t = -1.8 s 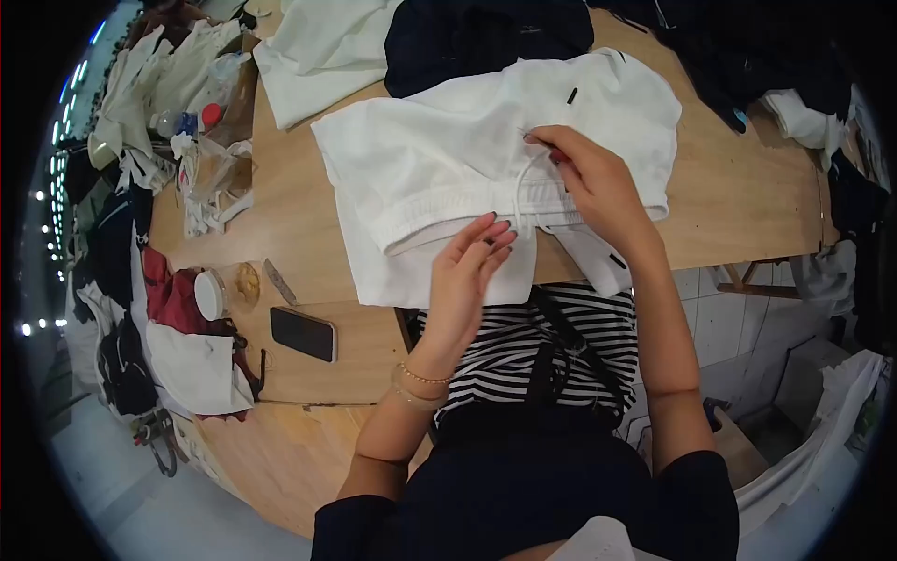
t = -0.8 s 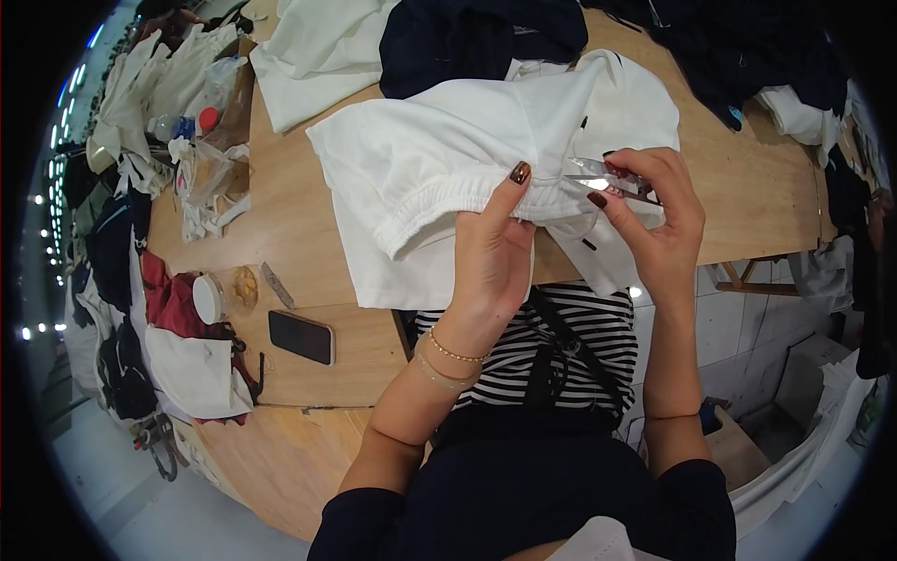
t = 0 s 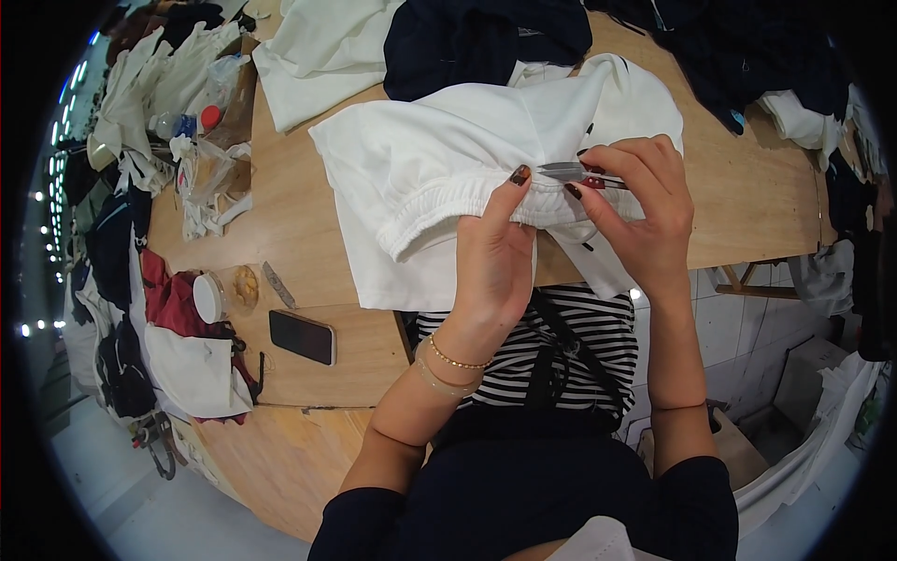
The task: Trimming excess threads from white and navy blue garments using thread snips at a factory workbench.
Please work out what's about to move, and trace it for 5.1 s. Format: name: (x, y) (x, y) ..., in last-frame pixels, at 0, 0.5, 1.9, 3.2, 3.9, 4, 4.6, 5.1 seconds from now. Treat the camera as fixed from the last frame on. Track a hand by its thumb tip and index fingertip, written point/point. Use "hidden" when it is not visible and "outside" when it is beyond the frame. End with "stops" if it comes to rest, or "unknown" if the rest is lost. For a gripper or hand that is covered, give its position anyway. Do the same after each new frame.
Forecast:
white shorts with navy stripe: (484, 163) (485, 161) (433, 32) (526, 166) (527, 167) (526, 167) (529, 170) (508, 167)
red-handled thread snips: (582, 175) (588, 176) hidden (714, 201) (683, 201) (678, 201) (716, 201) (687, 201)
left hand: (516, 175)/(531, 159) (517, 177)/(531, 159) (160, 299)/(118, 292) (634, 180)/(646, 173) (630, 165)/(643, 163) (630, 165)/(643, 163) (663, 244)/(669, 242) (556, 240)/(543, 193)

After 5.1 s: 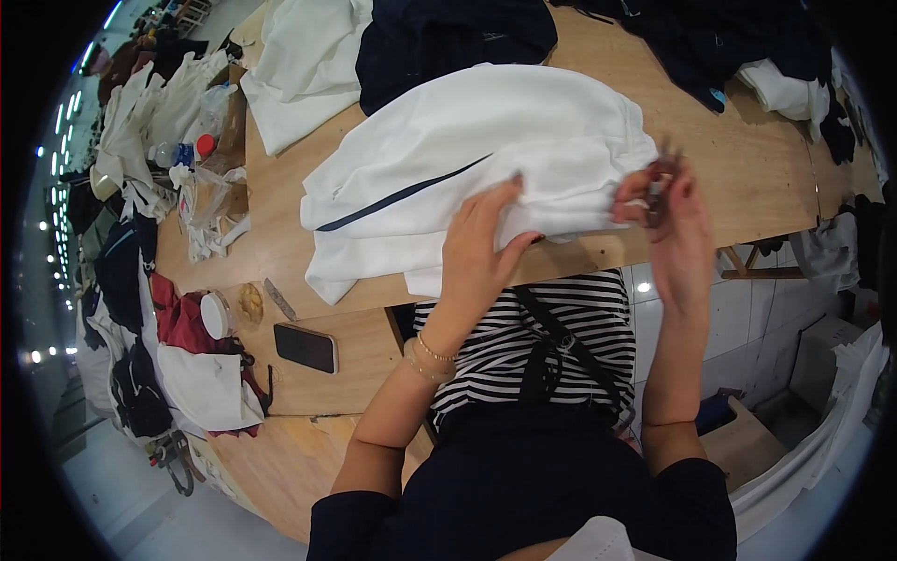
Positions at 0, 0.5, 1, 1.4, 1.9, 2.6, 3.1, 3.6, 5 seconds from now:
white shorts with navy stripe: (476, 171) (469, 165) (469, 175) (476, 169) (473, 174) (465, 156) (456, 167) (503, 154) (518, 145)
red-handled thread snips: (660, 185) (627, 152) (626, 157) (673, 159) (646, 158) (711, 106) (712, 97) (400, 159) (585, 195)
left hand: (536, 238)/(517, 193) (541, 236)/(506, 157) (563, 304)/(579, 263) (310, 261)/(302, 241) (308, 240)/(315, 237) (263, 216)/(275, 212) (250, 212)/(298, 185) (270, 180)/(368, 145) (447, 220)/(455, 210)
right hand: (685, 175)/(659, 168) (641, 143)/(613, 136) (643, 148)/(615, 140) (687, 154)/(673, 156) (639, 153)/(638, 157) (685, 105)/(683, 111) (694, 104)/(693, 90) (380, 176)/(364, 144) (558, 219)/(562, 196)

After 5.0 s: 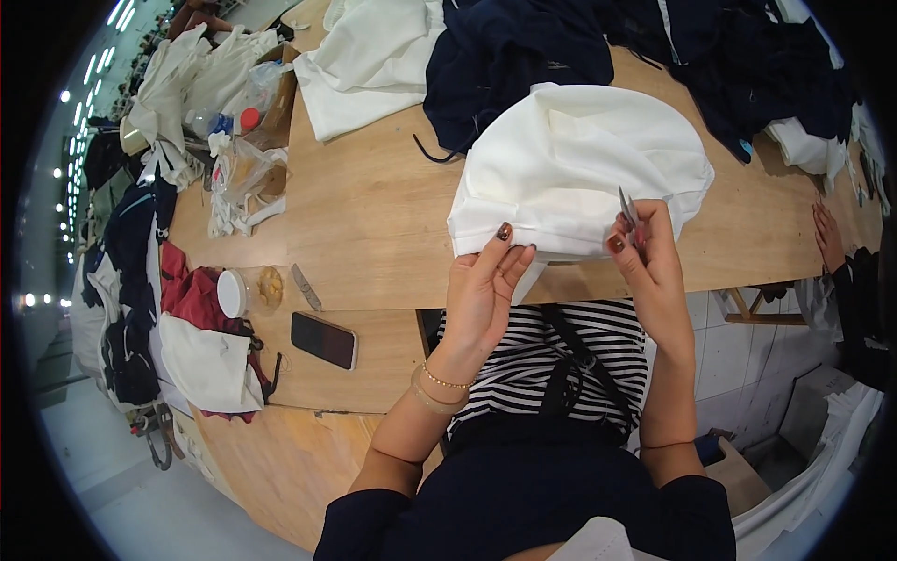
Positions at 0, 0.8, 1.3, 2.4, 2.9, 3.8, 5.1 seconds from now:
white shorts with navy stripe: (577, 171) (577, 174) (577, 174) (578, 174) (577, 174) (584, 173) (587, 186)
red-handled thread snips: (632, 224) (579, 251) hidden (591, 264) (591, 269) (587, 275) (609, 153)
left hand: (501, 231)/(508, 223) (530, 242)/(520, 214) (528, 241)/(518, 213) (530, 243)/(524, 219) (529, 239)/(523, 215) (537, 229)/(545, 213) (523, 191)/(544, 198)
right hand: (607, 243)/(611, 223) (587, 254)/(585, 261) unknown

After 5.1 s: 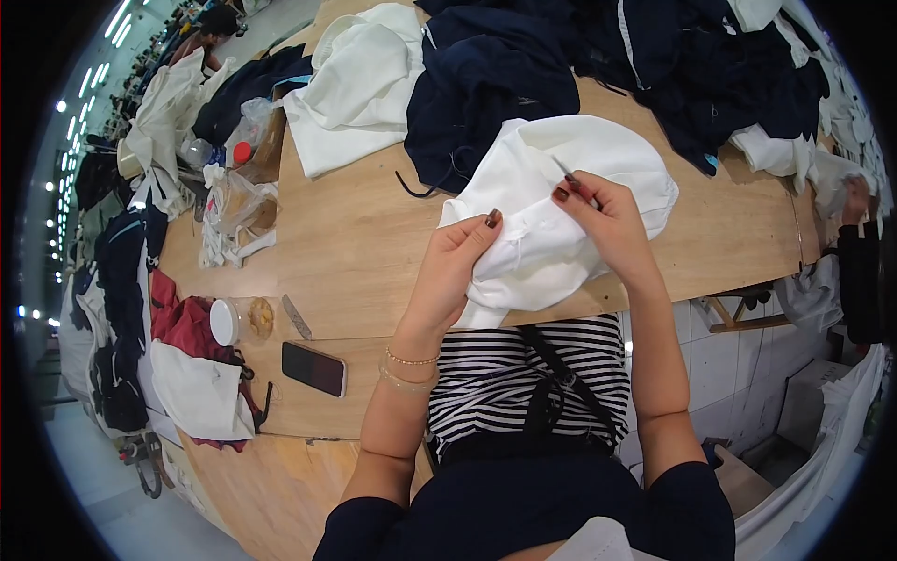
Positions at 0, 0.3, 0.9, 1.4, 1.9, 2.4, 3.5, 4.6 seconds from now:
red-handled thread snips: (572, 181) (573, 187) (566, 233) (557, 233) (560, 233) (570, 213) (570, 205) (596, 217)
left hand: (495, 221)/(515, 227) (489, 216)/(510, 226) (500, 216)/(520, 230) (496, 217)/(522, 221) (495, 219)/(519, 223) (491, 217)/(518, 221) (514, 229)/(518, 223) (524, 242)/(530, 232)
right hand: (561, 195)/(559, 203) (581, 194)/(581, 179) (563, 250)/(574, 227) (549, 251)/(554, 228) (554, 248)/(555, 229) (551, 238)/(554, 216) (562, 221)/(546, 222) (605, 229)/(601, 226)

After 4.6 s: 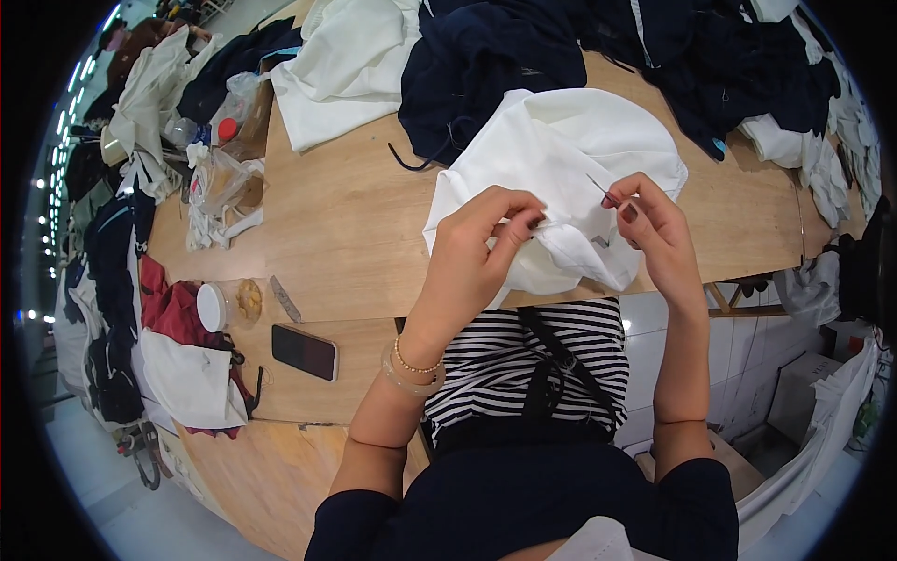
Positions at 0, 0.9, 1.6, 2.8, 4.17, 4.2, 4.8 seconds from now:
red-handled thread snips: (608, 196) (577, 222) (573, 222) (624, 228) (615, 200) (612, 198) (596, 227)
left hand: (530, 220)/(536, 209) (529, 215)/(534, 211) (535, 215)/(540, 213) (528, 226)/(535, 216) (548, 246)/(556, 224) (547, 246)/(554, 224) (544, 241)/(546, 234)
right hand: (618, 209)/(612, 206) (582, 231)/(587, 212) (580, 233)/(584, 214) (594, 244)/(588, 232) (594, 222)/(581, 212) (594, 218)/(582, 209) (596, 246)/(604, 215)

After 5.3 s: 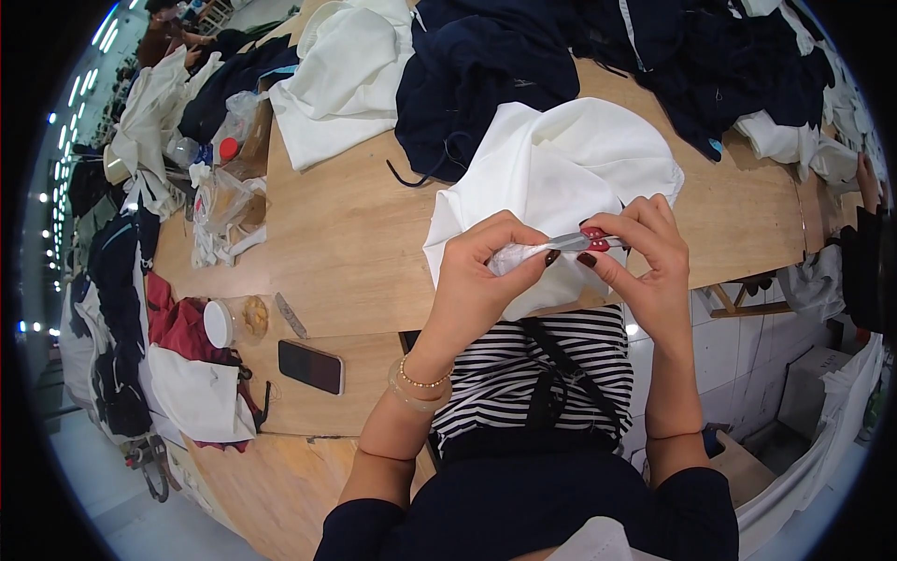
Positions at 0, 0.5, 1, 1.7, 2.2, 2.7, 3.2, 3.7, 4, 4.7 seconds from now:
red-handled thread snips: (589, 241) (591, 242) (593, 241) (584, 249) (581, 251) (579, 251) (621, 225) (608, 246) (607, 221) (611, 180)
left hand: (541, 259)/(544, 249) (542, 262)/(544, 251) (543, 262)/(546, 250) (544, 265)/(551, 248) (545, 265)/(551, 248) (546, 265)/(553, 248) (543, 259)/(547, 245) (407, 211)/(409, 191) (519, 268)/(519, 241) (493, 254)/(497, 240)
right hand: (589, 259)/(594, 228) (593, 261)/(598, 230) (591, 261)/(598, 230) (585, 269)/(593, 236) (583, 272)/(590, 239) (580, 272)/(588, 239) (591, 248)/(592, 215) (584, 251)/(578, 239) (574, 225)/(572, 220) (597, 193)/(599, 174)

